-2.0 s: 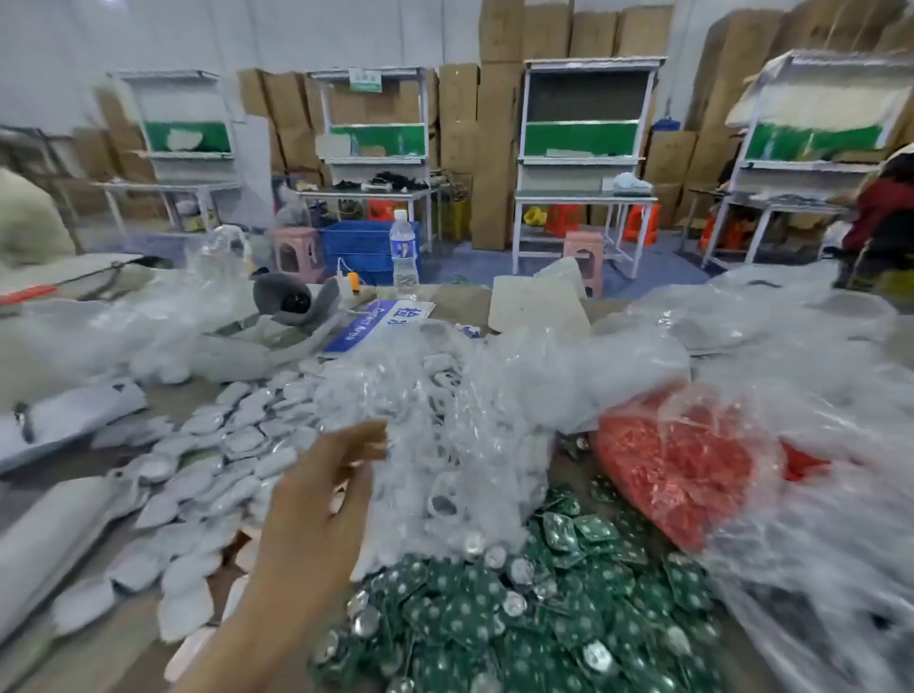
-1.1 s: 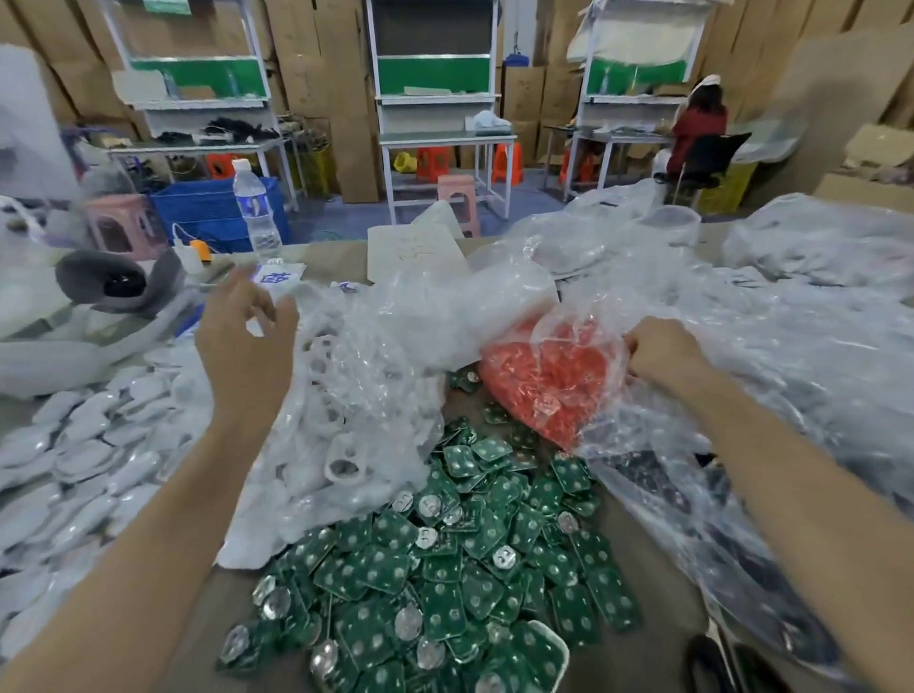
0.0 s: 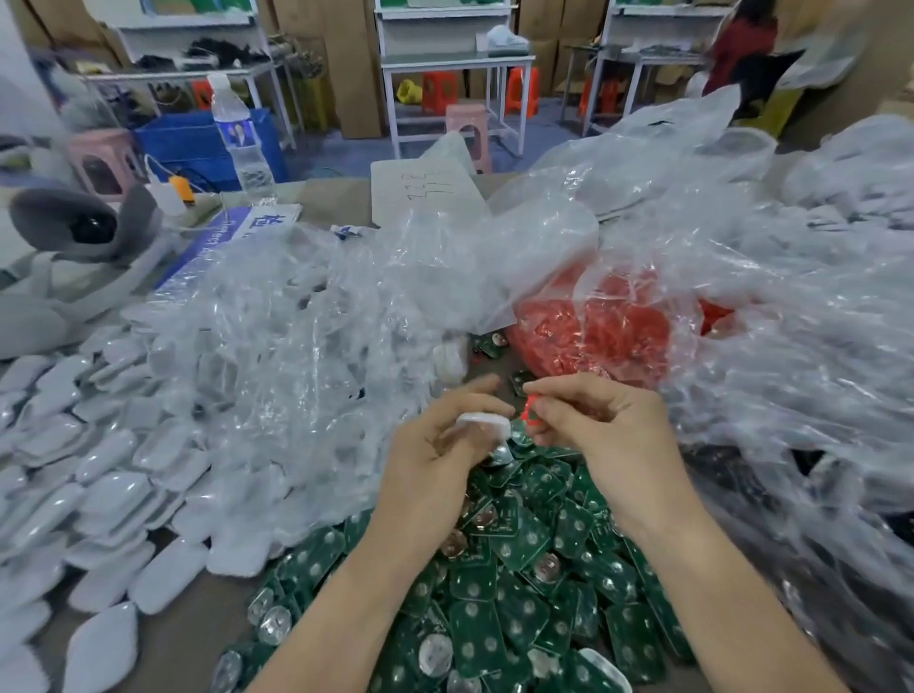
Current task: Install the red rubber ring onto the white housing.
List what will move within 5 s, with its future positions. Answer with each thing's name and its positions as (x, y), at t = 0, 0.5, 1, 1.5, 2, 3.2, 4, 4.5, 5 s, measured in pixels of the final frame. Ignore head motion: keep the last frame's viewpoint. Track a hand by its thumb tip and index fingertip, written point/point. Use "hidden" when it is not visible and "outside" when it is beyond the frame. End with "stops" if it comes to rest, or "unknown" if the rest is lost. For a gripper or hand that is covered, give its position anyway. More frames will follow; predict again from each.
white plastic housing: (486, 424) (499, 427) (500, 430) (504, 432) (502, 435) (512, 437) (505, 439) (505, 447) (494, 446)
red rubber ring: (531, 414) (527, 404) (507, 410) (510, 414) (509, 416) (510, 418) (503, 422) (502, 430) (494, 427)
left hand: (496, 423)/(522, 418) (496, 420)/(516, 405) (498, 425)/(497, 381) (496, 420)/(502, 385) (499, 425)/(500, 388) (506, 429)/(512, 393) (522, 435)/(512, 395) (506, 437)/(507, 413) (484, 413)/(497, 415)
right hand: (531, 402)/(521, 386) (514, 417)/(515, 380) (506, 422)/(505, 389) (503, 426)/(498, 400) (502, 431)/(499, 402) (529, 429)/(517, 393) (511, 415)/(511, 403) (501, 435)/(502, 412) (500, 424)/(494, 407)

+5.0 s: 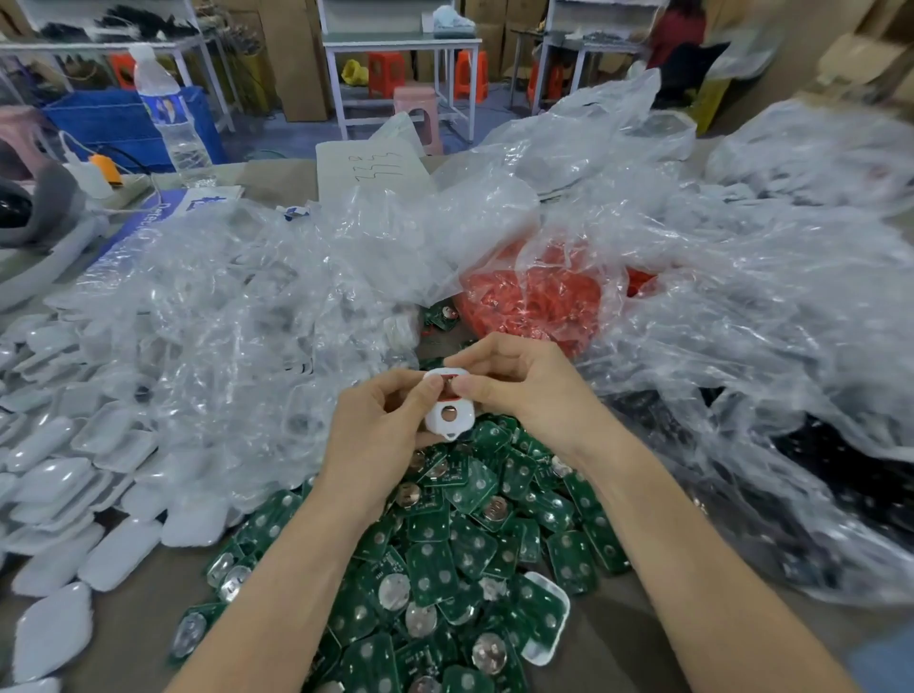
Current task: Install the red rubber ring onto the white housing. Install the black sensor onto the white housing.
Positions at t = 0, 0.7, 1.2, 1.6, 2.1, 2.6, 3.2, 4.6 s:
white plastic housing: (447, 404) (456, 391) (502, 417) (448, 374) (465, 379) (451, 363) (462, 367) (474, 407)
red rubber ring: (447, 387) (453, 379) (497, 407) (442, 366) (465, 370) (448, 356) (456, 357) hidden
black oval sensor: hidden hidden (788, 417) (481, 337) (492, 341) (502, 344) (488, 351) (469, 391)
left hand: (437, 375)/(449, 376) (441, 372)/(463, 361) (541, 446)/(517, 354) (480, 385)/(447, 342) (489, 401)/(471, 336) (477, 388)/(448, 335) (486, 389)/(464, 331) (469, 393)/(481, 392)
right hand: (452, 383)/(446, 368) (811, 462)/(812, 450) (751, 398)/(766, 401) (486, 353)/(469, 327) (480, 374)/(452, 353) (509, 344)/(476, 340) (493, 364)/(474, 332) (471, 390)/(474, 352)

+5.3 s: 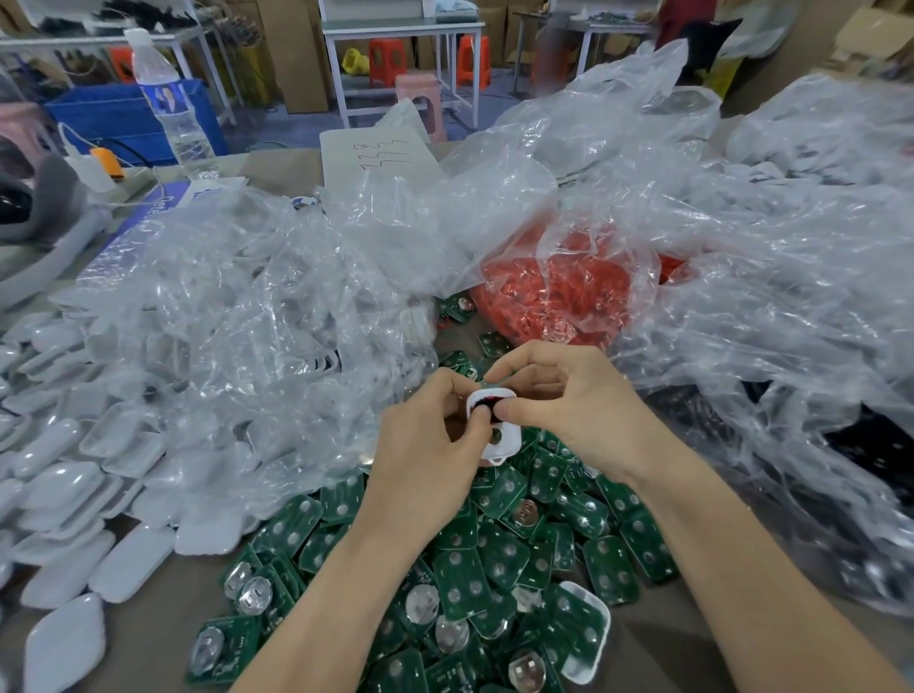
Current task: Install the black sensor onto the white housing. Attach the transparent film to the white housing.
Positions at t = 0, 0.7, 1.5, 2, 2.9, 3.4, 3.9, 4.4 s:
white plastic housing: (493, 424) (439, 383) (430, 388) (433, 389) (437, 389) (450, 379) (449, 378) (468, 390)
black oval sensor: (488, 409) (431, 372) (425, 375) (428, 375) (431, 376) (438, 366) (435, 370) (457, 384)
small white button: hidden hidden hidden hidden hidden (623, 174) (472, 376) (479, 392)
left hand: (485, 401)/(497, 401) (422, 373)/(438, 361) (430, 378)/(441, 369) (432, 379)/(443, 371) (433, 378)/(445, 368) (443, 373)/(439, 364) (446, 374)/(459, 355) (472, 388)/(494, 366)
right hand: (491, 408)/(485, 386) (740, 133)/(723, 140) (676, 213)/(674, 210) (673, 206)/(677, 198) (697, 184)/(707, 166) (621, 169)/(635, 156) (467, 379)/(475, 366) (477, 391)/(480, 383)

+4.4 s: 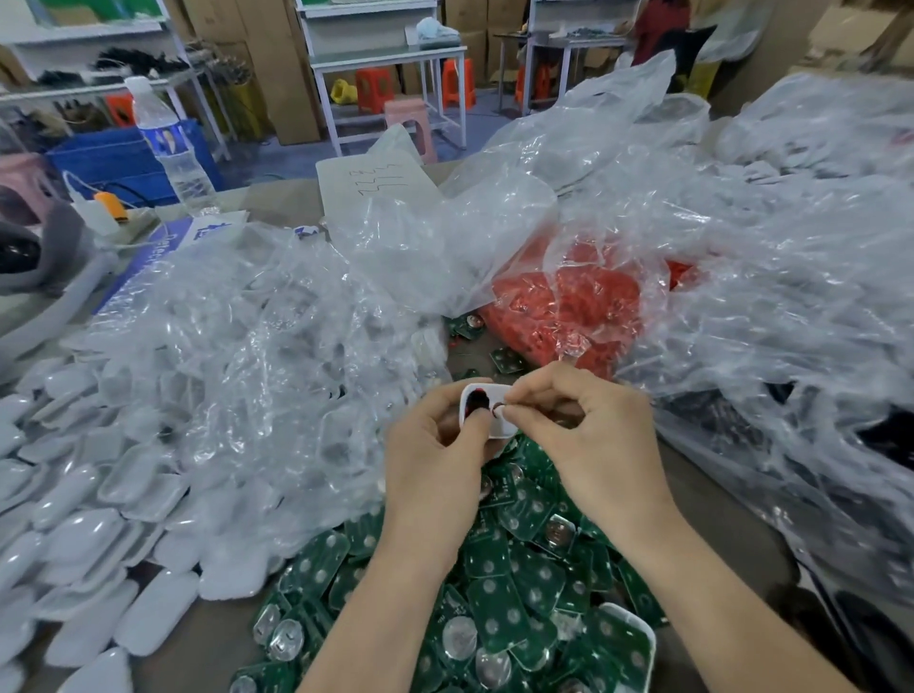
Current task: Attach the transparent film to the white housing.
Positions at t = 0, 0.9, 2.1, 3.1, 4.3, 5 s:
white plastic housing: (488, 410) (505, 426) (439, 473) (401, 457) (418, 468) (441, 480)
black oval sensor: (477, 404) (493, 419) (424, 463) (385, 449) (403, 460) (422, 471)
transparent film: hidden hidden hidden hidden (449, 373) (460, 430)
left hand: (491, 407)/(514, 384) (514, 429)/(526, 407) (446, 476)/(445, 438) (419, 458)/(412, 436) (427, 470)/(428, 435) (429, 477)/(449, 443)
right hand: (498, 410)/(501, 402) (506, 422)/(518, 400) (337, 411)/(313, 411) (477, 267)/(473, 264) (474, 372)/(459, 355) (480, 445)/(490, 449)

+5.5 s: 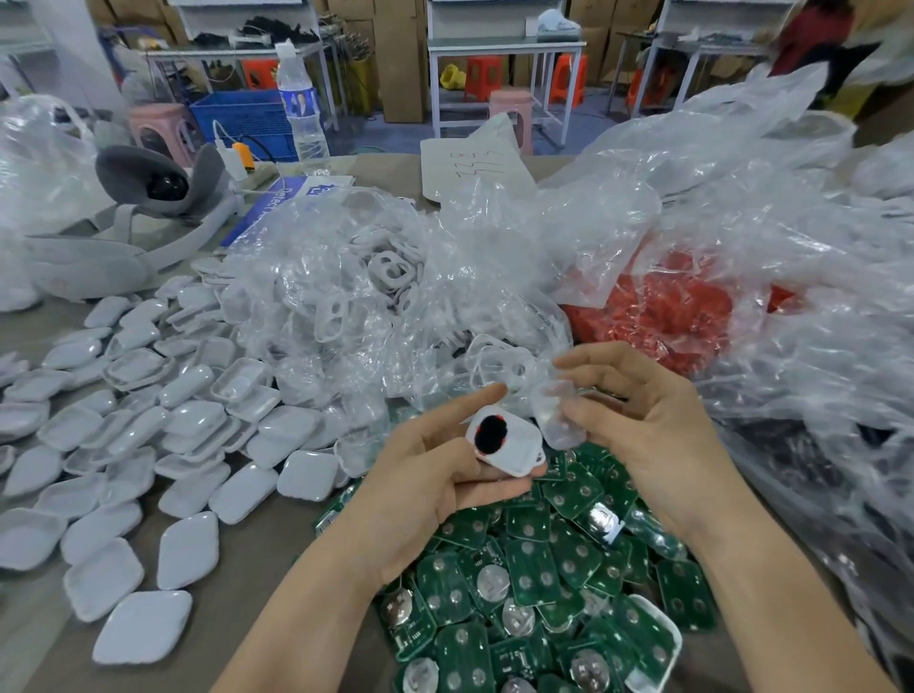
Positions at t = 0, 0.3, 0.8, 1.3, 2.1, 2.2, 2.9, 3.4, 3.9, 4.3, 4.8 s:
transparent film: (556, 412) (548, 433) (511, 443) (510, 444) (511, 444) (511, 445) (509, 442) (510, 449) stops
left hand: (495, 465)/(516, 393) (517, 470)/(529, 399) (515, 470)/(526, 406) (518, 469)/(533, 407) (512, 472)/(530, 406) (520, 468)/(532, 405) (514, 470)/(528, 408) (507, 443)/(524, 421) (500, 445)/(524, 425) (507, 450)/(527, 435) (504, 451)/(521, 434)
right hand: (555, 407)/(554, 369) (541, 420)/(553, 380) (508, 420)/(516, 420) (508, 423)/(506, 419) (505, 426)/(497, 422) (506, 427)/(502, 423) (525, 423)/(522, 423) (512, 423)/(520, 417) (517, 431)/(522, 426) (513, 446)/(525, 430) (570, 472)/(578, 452)

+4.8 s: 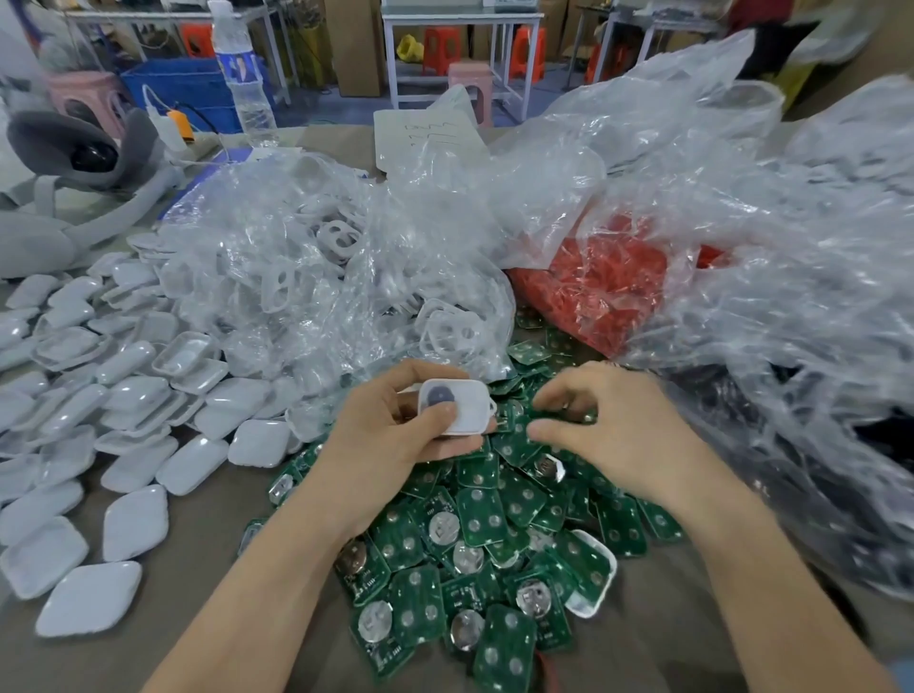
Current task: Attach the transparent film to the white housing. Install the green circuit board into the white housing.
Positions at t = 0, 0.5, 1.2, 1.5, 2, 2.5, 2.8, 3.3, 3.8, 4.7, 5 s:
white plastic housing: (456, 407) (452, 401) (444, 398) (452, 400) (462, 402) (468, 395) (458, 397) (467, 405) (470, 409) stops
green circuit board: hidden (553, 387) (450, 389) (458, 395) (505, 375) (500, 381) (493, 375) (476, 395) (474, 404) (472, 414) (470, 413)
left hand: (453, 407)/(468, 389) (452, 399)/(468, 371) (430, 410)/(463, 364) (438, 410)/(451, 357) (460, 434)/(452, 347) (462, 404)/(472, 351) (443, 379)/(475, 345) (447, 386)/(490, 360) (450, 382)/(498, 375) (478, 422)/(502, 380) (480, 419)/(499, 381)
right hand: (516, 422)/(524, 404) (540, 396)/(544, 387) (461, 409)/(446, 372) (466, 408)/(453, 376) (504, 369)/(500, 353) (499, 376)/(496, 360) (516, 379)/(508, 359) (489, 384)/(488, 369) (477, 391)/(475, 370) (473, 393)/(473, 378) (472, 400)/(470, 390)

